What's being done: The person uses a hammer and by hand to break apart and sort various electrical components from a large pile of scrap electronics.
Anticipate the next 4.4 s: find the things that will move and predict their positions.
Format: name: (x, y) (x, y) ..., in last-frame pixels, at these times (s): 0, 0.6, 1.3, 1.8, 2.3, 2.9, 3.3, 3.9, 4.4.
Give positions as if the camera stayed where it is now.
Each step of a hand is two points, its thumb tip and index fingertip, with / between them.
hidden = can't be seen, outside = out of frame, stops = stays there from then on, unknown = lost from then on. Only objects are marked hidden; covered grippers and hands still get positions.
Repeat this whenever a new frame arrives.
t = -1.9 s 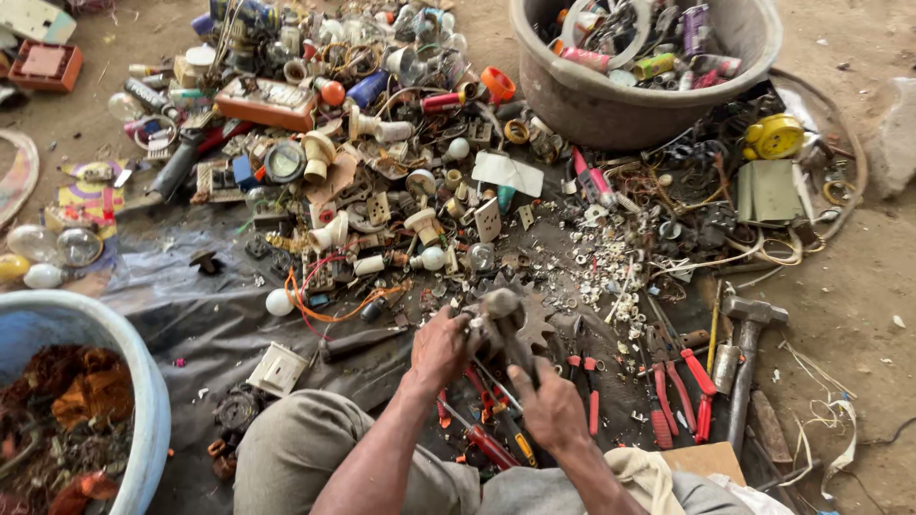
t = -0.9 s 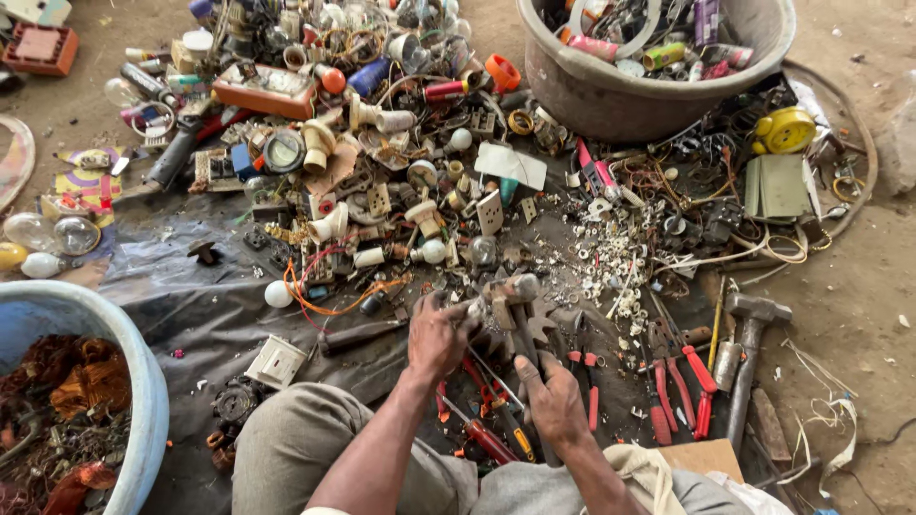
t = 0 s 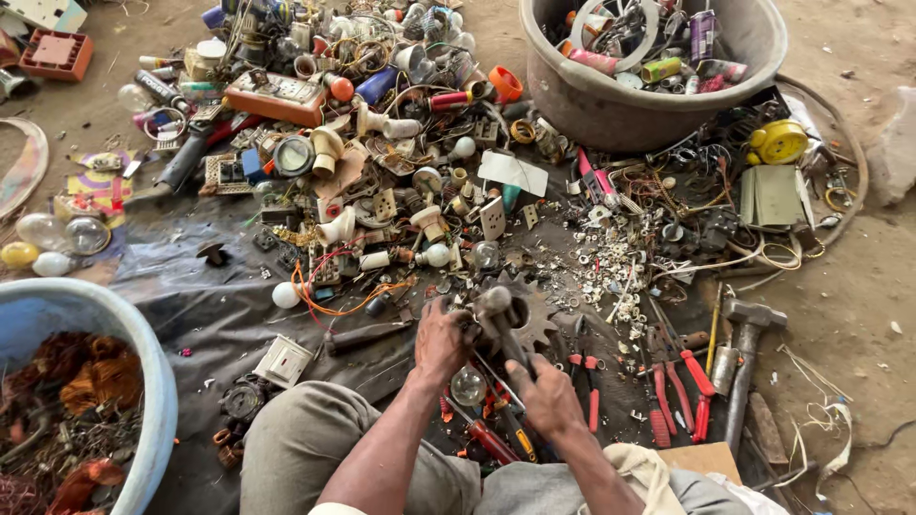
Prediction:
short metal-handled hammer: (511, 340) (536, 360) (540, 348) (550, 350) (550, 350) (550, 350) (543, 367) (505, 345) (521, 367)
large clear glass bulb: (468, 385) (468, 385) (468, 385) (468, 385) (468, 385) (458, 353) (281, 265) (67, 238) (67, 238)
left hand: (475, 329)/(472, 318) (479, 304)/(473, 305) (482, 317)/(467, 302) (496, 331)/(491, 330) (488, 350)/(464, 339) (473, 382)/(442, 346) (309, 291)/(266, 264) (285, 263)/(273, 256) (474, 402)/(452, 379)
right hand: (514, 364)/(517, 370) (533, 364)/(523, 379) (516, 360)/(529, 366) (497, 358)/(509, 319) (597, 325)/(596, 297) (547, 384)/(559, 360) (519, 383)/(535, 352) (504, 375)/(527, 354) (494, 384)/(520, 349)

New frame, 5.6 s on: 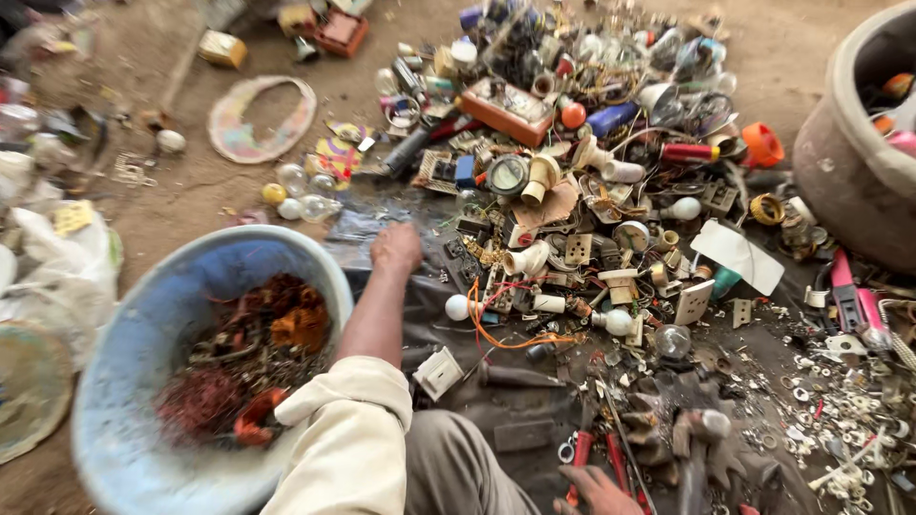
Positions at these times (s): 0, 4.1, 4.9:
short metal-handled hammer: (696, 469) hidden (722, 497)
left hand: (409, 241)/(405, 235) (422, 189)/(419, 172) outside/(687, 481)
right hand: (558, 506)/(561, 467) (549, 493)/(552, 466) outside

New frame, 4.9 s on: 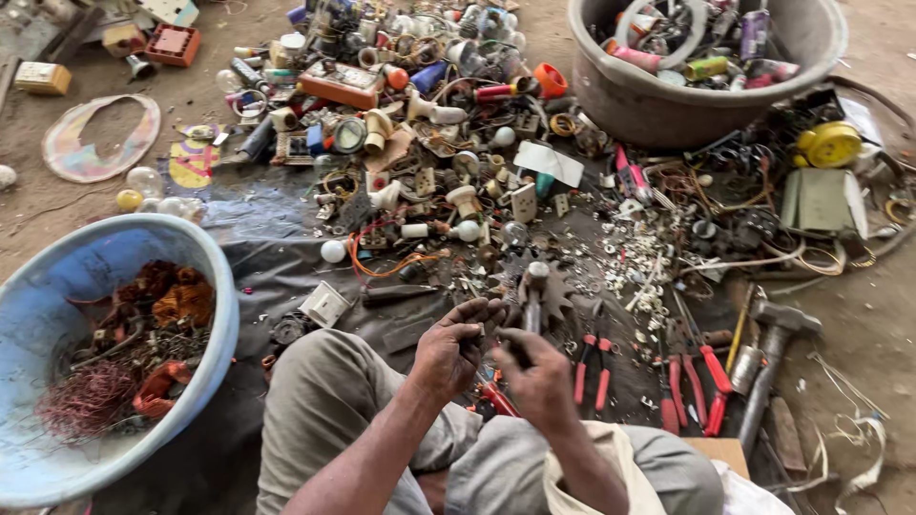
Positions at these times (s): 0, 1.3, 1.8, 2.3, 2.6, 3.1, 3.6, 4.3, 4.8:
short metal-handled hammer: (532, 312) (532, 312) (532, 312) (532, 312) (542, 319) (549, 320) (551, 311) (563, 321) (558, 314)
small white bulb: (467, 230) (467, 230) (467, 230) (467, 230) (467, 230) (467, 230) (474, 207) (483, 273) (499, 285)
small metal bulb cap: (452, 233) (452, 233) (452, 233) (452, 233) (452, 233) (452, 233) (470, 248) (496, 270) (514, 281)
left hand: (476, 327)/(486, 300) (445, 277)/(448, 269) (448, 278)/(452, 273) (439, 267)/(439, 256) (435, 273)/(431, 262) (454, 222)/(452, 212) (483, 218)/(471, 190) (482, 274)/(477, 268) (493, 295)/(498, 270)
right hand: (496, 351)/(501, 332) (539, 239)/(540, 230) (542, 209)/(542, 221) (605, 291)/(617, 279) (526, 349)/(545, 333) (531, 338)/(545, 332) (535, 326)/(546, 327) (546, 324)/(548, 336) (542, 321)/(542, 332)

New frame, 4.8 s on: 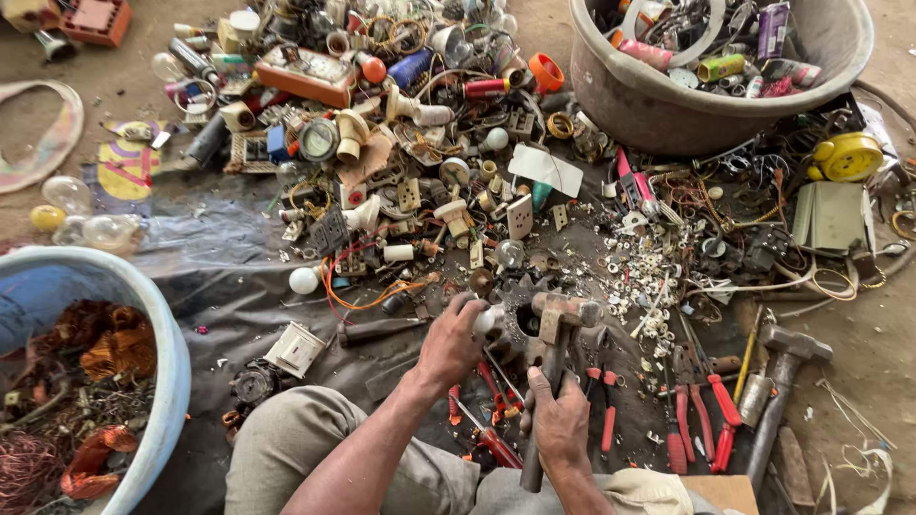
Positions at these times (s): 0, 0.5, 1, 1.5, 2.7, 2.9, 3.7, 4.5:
short metal-handled hammer: (551, 365) (534, 371) (528, 371) (524, 373) (542, 359) (539, 362) (539, 361) (530, 369)
left hand: (477, 336)/(483, 309) (479, 334)/(484, 312) (482, 325)/(477, 321) (476, 319)/(478, 325) (477, 311)/(477, 323) (482, 311)/(482, 314) (475, 333)/(490, 304) (486, 336)/(486, 306)
right hand: (533, 371)/(533, 381) (520, 379)/(521, 390) (516, 384)/(520, 392) (517, 383)/(523, 391) (534, 371)/(537, 384) (533, 370)/(554, 376) (535, 368)/(540, 380) (525, 378)/(538, 381)

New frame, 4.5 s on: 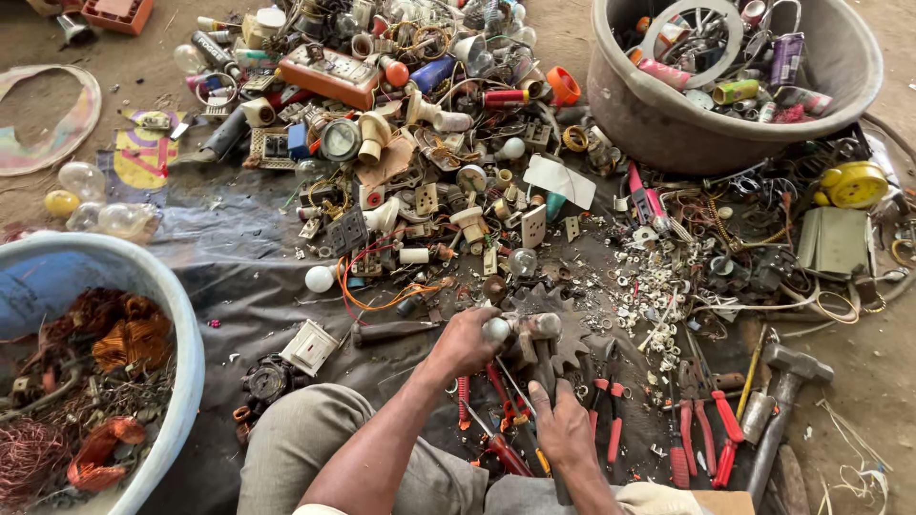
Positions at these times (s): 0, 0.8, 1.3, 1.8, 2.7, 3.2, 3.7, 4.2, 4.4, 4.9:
short metal-handled hammer: (544, 375) (552, 380) (531, 400) stops
small white bulb: (497, 330) (503, 331) (530, 358) (489, 343) (465, 341) hidden hidden hidden hidden hidden
small metal bulb cap: (512, 326) (528, 346) (539, 360) (532, 378) (526, 372) (529, 370) (526, 364) (501, 366) (514, 359) (466, 317)
left hand: (498, 341)/(498, 311) (503, 349)/(505, 327) (529, 370)/(538, 342) (477, 345)/(490, 316) (475, 354)/(461, 314) (243, 192)/(234, 190) (518, 379)/(516, 345) (489, 370)/(506, 352) (509, 367)/(519, 352) (473, 316)/(458, 278)
right hand: (535, 384)/(546, 388) (548, 381)/(541, 402) (539, 372)/(556, 356) (533, 384)/(539, 365) (522, 380)/(538, 361) (525, 377)/(537, 357) (537, 373)/(537, 362) (521, 364)/(513, 360) (536, 377)/(527, 361) (548, 374)/(554, 376)

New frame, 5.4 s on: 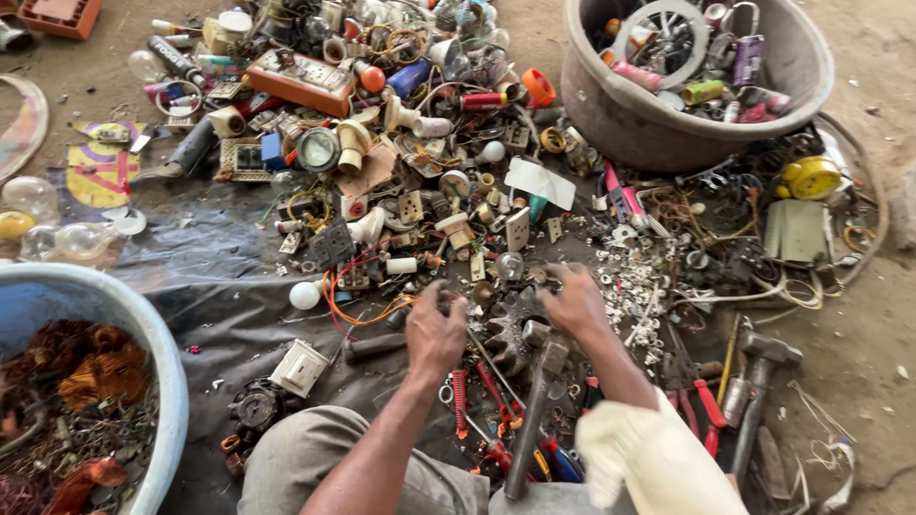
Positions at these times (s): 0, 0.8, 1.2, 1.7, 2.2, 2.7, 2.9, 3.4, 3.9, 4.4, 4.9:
short metal-handled hammer: (540, 398) (540, 398) (540, 398) (547, 392) (548, 382) (547, 384) (558, 375) (556, 374) (550, 380) stops
small clear glass bulb: (510, 266) (500, 259) (467, 319) (491, 350) (493, 342) (492, 342) (493, 339) (494, 341) (497, 344) stops
left hand: (458, 305)/(447, 291) (467, 307)/(463, 302) (485, 328)/(476, 308) (481, 356)/(483, 330) (501, 342)/(490, 335) (501, 340)/(490, 338) (504, 339)/(490, 338) (500, 343)/(490, 333) (489, 352)/(494, 321) (503, 352)/(499, 327) (487, 347)/(495, 329)
right hand: (540, 293)/(549, 267) (499, 261)/(500, 248) (548, 345)/(563, 318) (538, 387)/(528, 397) (535, 399)/(546, 392) (535, 396)/(550, 392) (549, 395)/(553, 400) (544, 395)/(550, 392) stops

